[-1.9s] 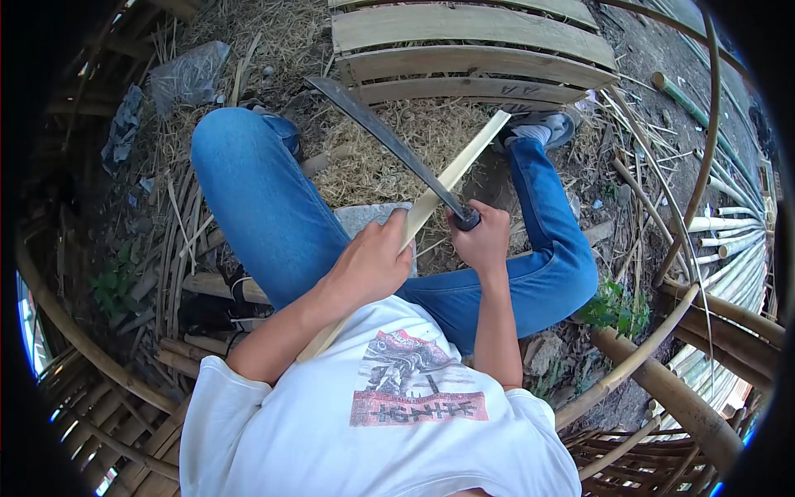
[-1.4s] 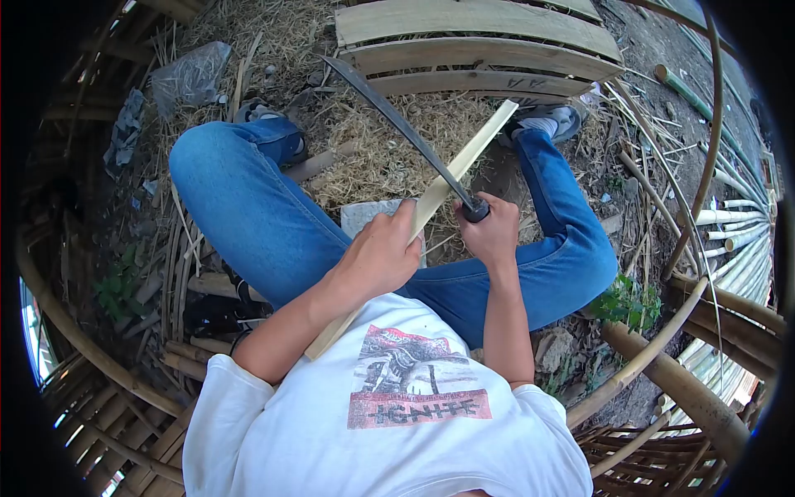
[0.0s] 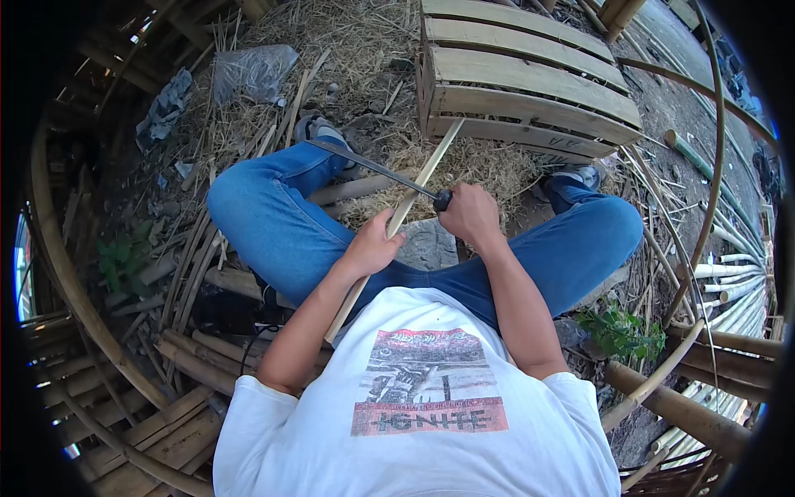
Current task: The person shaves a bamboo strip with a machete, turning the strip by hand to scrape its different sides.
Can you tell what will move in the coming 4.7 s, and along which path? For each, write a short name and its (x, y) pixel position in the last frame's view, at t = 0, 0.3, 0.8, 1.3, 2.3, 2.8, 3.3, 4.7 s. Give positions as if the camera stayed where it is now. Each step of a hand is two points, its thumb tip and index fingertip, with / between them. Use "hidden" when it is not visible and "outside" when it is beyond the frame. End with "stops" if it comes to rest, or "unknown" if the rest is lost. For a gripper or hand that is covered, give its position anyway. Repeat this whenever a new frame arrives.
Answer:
machete with black handle: (383, 170) (379, 167) (376, 173) (413, 164) (415, 170) (382, 189) (400, 152) (481, 96)
pale flat bamboo strip: (396, 220) (396, 219) (387, 219) (422, 228) (422, 234) (433, 219) (435, 210) (420, 221)
left hand: (404, 236)/(398, 219) (405, 233)/(397, 217) (400, 232)/(395, 217) (432, 236)/(423, 223) (427, 251)/(426, 237) (420, 272)/(420, 236) (417, 275)/(421, 249) (400, 281)/(403, 262)
right hand: (451, 211)/(456, 207) (450, 208)/(453, 201) (444, 202)/(449, 193) (465, 217)/(470, 214) (460, 229)/(474, 228) (479, 224)/(484, 215) (503, 193)/(510, 188) (531, 170)/(533, 164)

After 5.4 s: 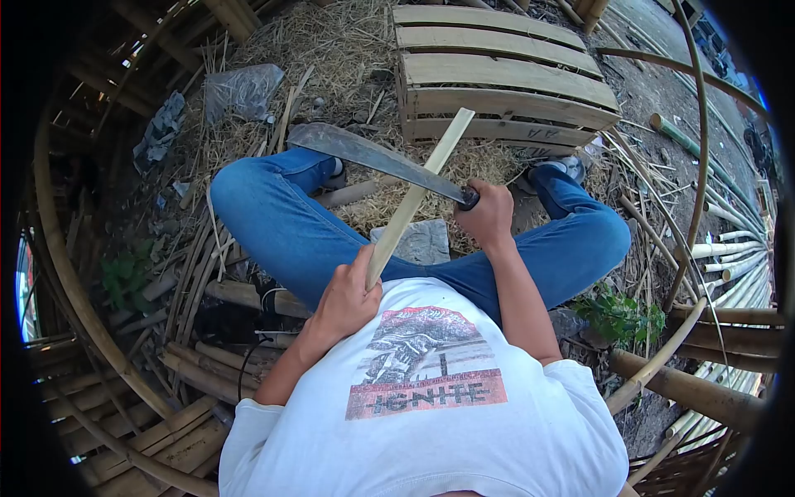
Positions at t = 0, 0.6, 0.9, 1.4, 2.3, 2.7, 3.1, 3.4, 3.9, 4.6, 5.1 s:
machete with black handle: (388, 162) (390, 156) (387, 163) (440, 136) (383, 138) (381, 142) (371, 141) (375, 129) (362, 137) (362, 142) (376, 165)
pale flat bamboo strip: (396, 227) (395, 227) (393, 228) (405, 227) (380, 203) (380, 214) (369, 217) (368, 230) (361, 226) (360, 231) (367, 251)
left hand: (375, 280)/(373, 246) (374, 280)/(372, 244) (371, 285)/(369, 250) (376, 284)/(378, 256) (371, 248)/(366, 227) (377, 253)/(369, 236) (367, 251)/(360, 234) (357, 274)/(353, 251) (354, 269)/(350, 250) (356, 272)/(350, 251) (359, 290)/(357, 267)
right hand: (462, 205)/(465, 194) (467, 195)/(473, 191) (468, 191)/(476, 188) (501, 190)/(506, 185) (444, 181)/(453, 181) (446, 185)/(450, 182) (436, 178)/(437, 173) (437, 173)/(439, 166) (430, 162)/(433, 156) (428, 171)/(428, 160) (434, 196)/(435, 189)

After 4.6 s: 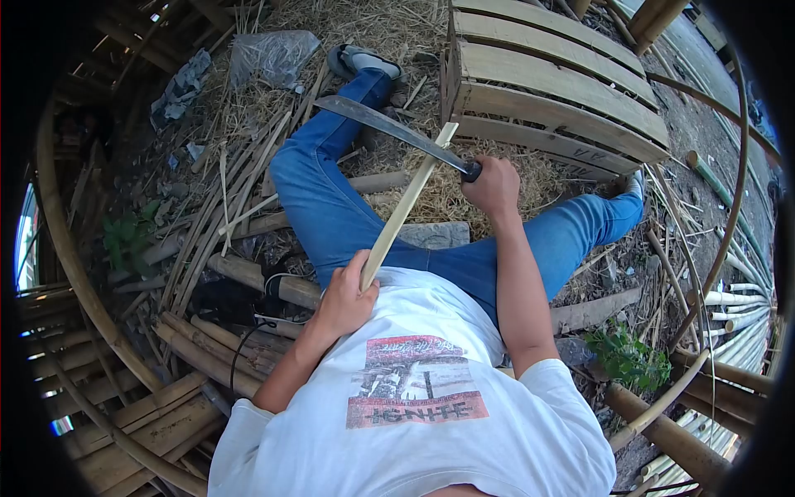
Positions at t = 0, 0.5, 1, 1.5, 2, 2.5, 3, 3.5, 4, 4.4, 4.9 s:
machete with black handle: (401, 132) (413, 160) (436, 151) (529, 143) (447, 144) (467, 162) (473, 165) (631, 152) (494, 110) (487, 142) (499, 139)
pale flat bamboo strip: (388, 236) (392, 259) (388, 263) (368, 257) (389, 245) (407, 267) (405, 270) (391, 254) (396, 256) (397, 266) (362, 254)
left hand: (376, 282)/(373, 257) (376, 302)/(378, 276) (369, 308)/(372, 277) (348, 301)/(351, 278) (364, 285)/(363, 258) (362, 318)/(374, 282) (365, 323)/(372, 287) (351, 311)/(358, 293) (364, 311)/(368, 300) (369, 308)/(374, 297) (358, 281)/(368, 281)
right hand: (471, 177)/(472, 165) (471, 205)/(473, 197) (488, 196)/(491, 188) (512, 189)/(517, 203) (466, 209)/(475, 219) (532, 240)/(539, 236) (552, 235)/(560, 228) (613, 225)/(618, 237) (523, 206)/(537, 223) (512, 225)/(525, 234) (511, 222)/(524, 234)

